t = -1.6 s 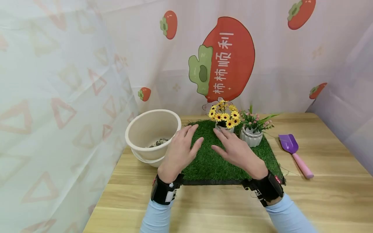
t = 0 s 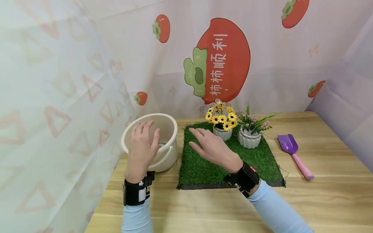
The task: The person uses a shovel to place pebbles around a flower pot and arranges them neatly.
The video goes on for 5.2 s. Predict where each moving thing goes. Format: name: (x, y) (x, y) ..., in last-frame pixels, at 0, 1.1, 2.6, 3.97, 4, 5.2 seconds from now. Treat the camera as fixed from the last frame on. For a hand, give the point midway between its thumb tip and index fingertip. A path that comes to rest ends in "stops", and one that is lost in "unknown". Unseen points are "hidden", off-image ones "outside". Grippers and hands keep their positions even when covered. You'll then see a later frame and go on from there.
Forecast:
white plastic bucket: (152, 142) (152, 142) (151, 141) (151, 147) (152, 147) (163, 150)
left hand: (153, 126) (129, 132) (119, 140) (119, 155) (120, 155) (130, 145)
right hand: (188, 137) (175, 130) (170, 128) (173, 137) (173, 137) (186, 145)

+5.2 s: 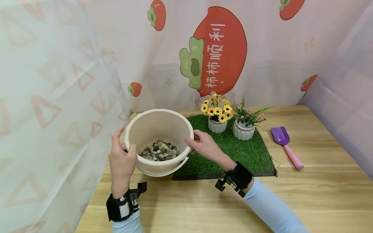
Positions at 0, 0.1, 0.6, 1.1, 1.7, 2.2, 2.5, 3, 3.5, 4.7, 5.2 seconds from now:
white plastic bucket: (159, 142) (161, 142) (167, 143) (170, 147) stops
left hand: (125, 136) (126, 136) (134, 137) (137, 141) (138, 138) (135, 128) (140, 127) (140, 123) (143, 121) (144, 124) (144, 125)
right hand: (182, 137) (184, 138) (191, 140) (192, 143) (193, 143) (210, 142) (225, 142) (252, 144) (274, 142) (285, 153) (289, 148)

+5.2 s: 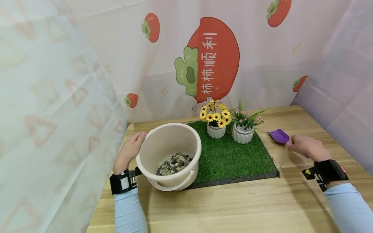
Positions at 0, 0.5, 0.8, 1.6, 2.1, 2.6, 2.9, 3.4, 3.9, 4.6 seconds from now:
purple shovel with pink handle: (288, 142) (290, 138) (290, 137) (289, 141) (290, 142) (282, 143) (273, 141) (258, 136) (249, 130) (225, 111)
right hand: (289, 148) (292, 140) (293, 135) (292, 131) (292, 129) (283, 128) (274, 127) (263, 124) (255, 117) (232, 96)

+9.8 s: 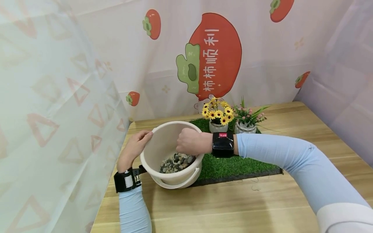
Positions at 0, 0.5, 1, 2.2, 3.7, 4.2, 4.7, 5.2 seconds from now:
purple shovel with pink handle: hidden (186, 159) (176, 155) (178, 155) (177, 149) (176, 149) (176, 146) (176, 145)
scoop of pebbles: hidden hidden hidden (164, 162) (158, 159) (158, 159) (155, 154) (152, 152)

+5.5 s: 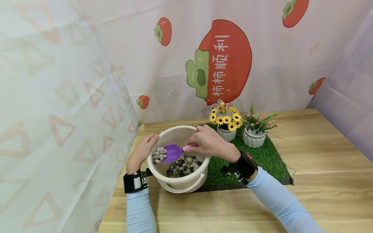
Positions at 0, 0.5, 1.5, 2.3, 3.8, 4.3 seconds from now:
purple shovel with pink handle: (183, 150) (181, 151) (188, 146) (195, 137) (217, 130) (223, 134)
scoop of pebbles: (159, 155) (159, 154) (164, 145) (172, 134) (198, 122) (205, 124)
right hand: (183, 151) (182, 152) (189, 149) (197, 141) (220, 134) (227, 136)

